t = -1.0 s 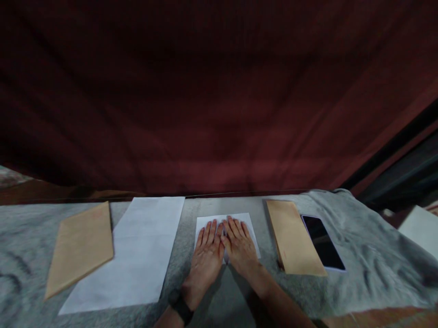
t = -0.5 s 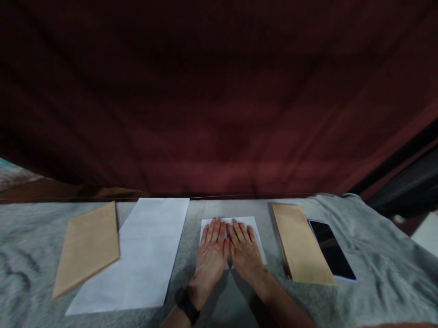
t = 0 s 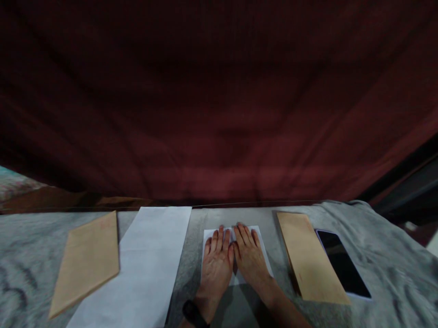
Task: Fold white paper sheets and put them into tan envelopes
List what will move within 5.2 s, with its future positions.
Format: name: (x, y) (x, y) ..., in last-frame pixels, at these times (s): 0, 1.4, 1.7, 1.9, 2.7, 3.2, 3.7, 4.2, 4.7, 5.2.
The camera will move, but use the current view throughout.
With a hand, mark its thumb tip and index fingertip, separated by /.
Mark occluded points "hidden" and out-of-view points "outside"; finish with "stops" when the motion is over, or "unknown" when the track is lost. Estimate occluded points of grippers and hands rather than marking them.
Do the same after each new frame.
folded white paper sheet: (235, 254) (235, 254) (235, 254) (235, 254) (235, 254) (235, 254) (235, 254) (238, 254) (239, 252) (245, 243)
left hand: (227, 248)/(229, 232) (230, 250)/(228, 233) (230, 250)/(227, 234) (230, 250)/(227, 234) (226, 253)/(228, 235) (224, 251)/(224, 234) (220, 252)/(216, 234) (234, 261)/(231, 241) (235, 261)/(231, 240) (234, 258)/(229, 237)

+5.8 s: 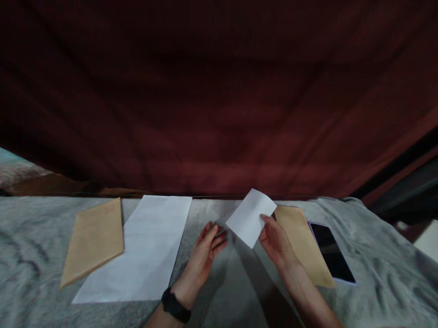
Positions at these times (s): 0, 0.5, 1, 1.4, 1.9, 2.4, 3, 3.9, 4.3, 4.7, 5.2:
folded white paper sheet: (250, 218) (229, 219) (237, 238) (228, 240) (234, 256) stops
left hand: (216, 227)/(215, 223) (215, 225)/(213, 220) (214, 235)/(217, 233) (215, 232)/(214, 227) (216, 248)/(216, 231) (227, 241)/(226, 227) (230, 243)/(225, 226) (235, 270)/(237, 245) (239, 282)/(238, 251) (230, 274)/(228, 247) (226, 263)/(226, 241)
right hand: (262, 216)/(258, 210) (256, 222)/(245, 220) (255, 222)/(253, 214) (247, 229)/(248, 236) (250, 231)/(246, 223) (234, 246)/(231, 229) (240, 238)/(240, 223) (238, 241)/(241, 224) (237, 241)/(238, 225) (240, 242)/(239, 226) (237, 255)/(235, 235)

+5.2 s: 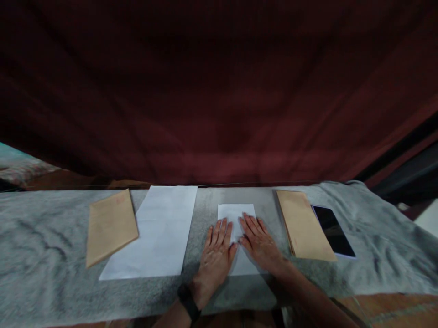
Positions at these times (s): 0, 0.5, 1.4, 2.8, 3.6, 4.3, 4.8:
folded white paper sheet: (239, 238) (238, 238) (238, 230) (235, 224) stops
left hand: (233, 243)/(232, 224) (211, 250)/(230, 235) (215, 241)/(225, 235) (221, 229)/(217, 229) (231, 232)/(222, 215) (230, 241)/(237, 231) (238, 242)/(245, 235)
right hand: (243, 236)/(240, 219) (261, 239)/(245, 226) (268, 246)/(250, 233) (249, 227)/(247, 211) (252, 226)/(251, 212) (257, 221)/(253, 212) (256, 218)/(252, 213)

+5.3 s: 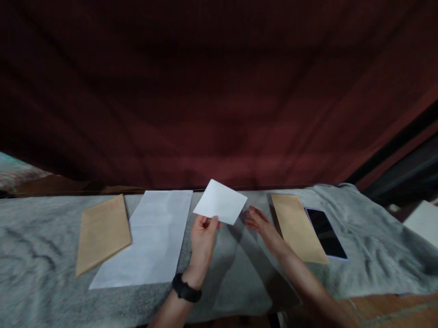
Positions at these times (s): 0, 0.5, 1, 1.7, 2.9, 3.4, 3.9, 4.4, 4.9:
folded white paper sheet: (220, 202) (232, 225) (233, 233) (230, 233) (230, 233) (230, 233) (233, 232) (235, 208) (232, 225)
left hand: (219, 217)/(217, 215) (214, 228)/(211, 219) (216, 235)/(220, 223) (226, 238)/(226, 221) (218, 238)/(211, 222) (229, 242)/(228, 222) (230, 242)/(227, 224) (220, 226)/(219, 209) (218, 244)/(227, 241)
right hand: (253, 212)/(249, 208) (247, 227)/(246, 227) (250, 234)/(243, 225) (235, 238)/(232, 223) (239, 239)/(243, 220) (243, 234)/(243, 220) (246, 223)/(241, 214) (249, 211)/(244, 212) (253, 234)/(246, 239)

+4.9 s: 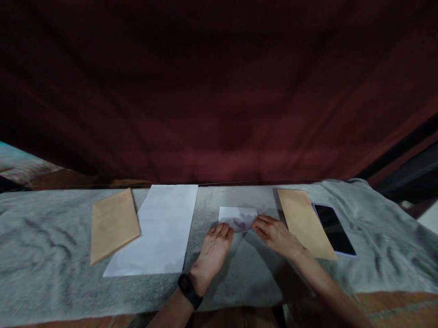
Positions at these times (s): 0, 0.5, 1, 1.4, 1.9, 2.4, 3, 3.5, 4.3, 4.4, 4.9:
folded white paper sheet: (237, 220) (238, 227) stops
tan envelope: hidden hidden hidden hidden hidden hidden (215, 217) (226, 214) (237, 234) (229, 225) (223, 238)
stack of tan envelopes: (114, 223) (114, 223) (114, 223) (114, 223) (114, 221) (162, 203) (211, 213) (114, 226) stops
left hand: (224, 238)/(233, 235) (237, 233)/(236, 217) (229, 234)/(222, 217) (196, 222)/(194, 209) (123, 234)/(96, 237) (154, 218)/(145, 220) (203, 222)/(196, 229) (107, 227)/(81, 231) (237, 229)/(235, 211) (231, 220)/(230, 214) (230, 227)/(228, 209)
right hand: (259, 229)/(252, 233) (243, 230)/(239, 216) (249, 232)/(248, 216) (251, 232)/(248, 216) (248, 231)/(251, 212) (243, 227)/(243, 212) (234, 224)/(236, 226) (245, 219)/(244, 222) (267, 217)/(261, 211) (264, 216)/(260, 213) (251, 229)/(250, 227)

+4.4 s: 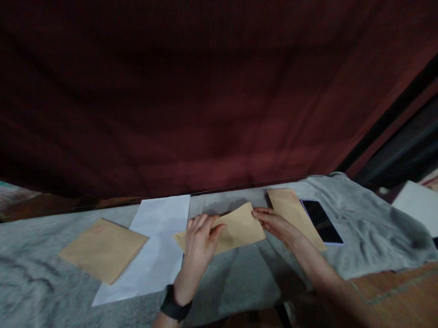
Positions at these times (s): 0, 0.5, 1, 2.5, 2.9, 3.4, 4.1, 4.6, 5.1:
tan envelope: (222, 231) (218, 245) (224, 239) (222, 236) (222, 238) (227, 240) (228, 237) (189, 234) (186, 235)
left hand: (224, 226)/(223, 220) (224, 232)/(221, 215) (238, 257)/(233, 217) (233, 246)/(232, 217) (234, 247)/(235, 218) (239, 255)/(243, 223) (231, 253)/(233, 221) (190, 249)/(186, 215) (183, 254)/(181, 218)
right hand: (256, 217)/(252, 215) (244, 231)/(243, 231) (245, 228)/(244, 227) (249, 218)/(248, 218) (248, 221)/(247, 220) (245, 226)/(244, 224) (252, 211)/(253, 202) (244, 226)/(238, 214) (251, 226)/(247, 224)

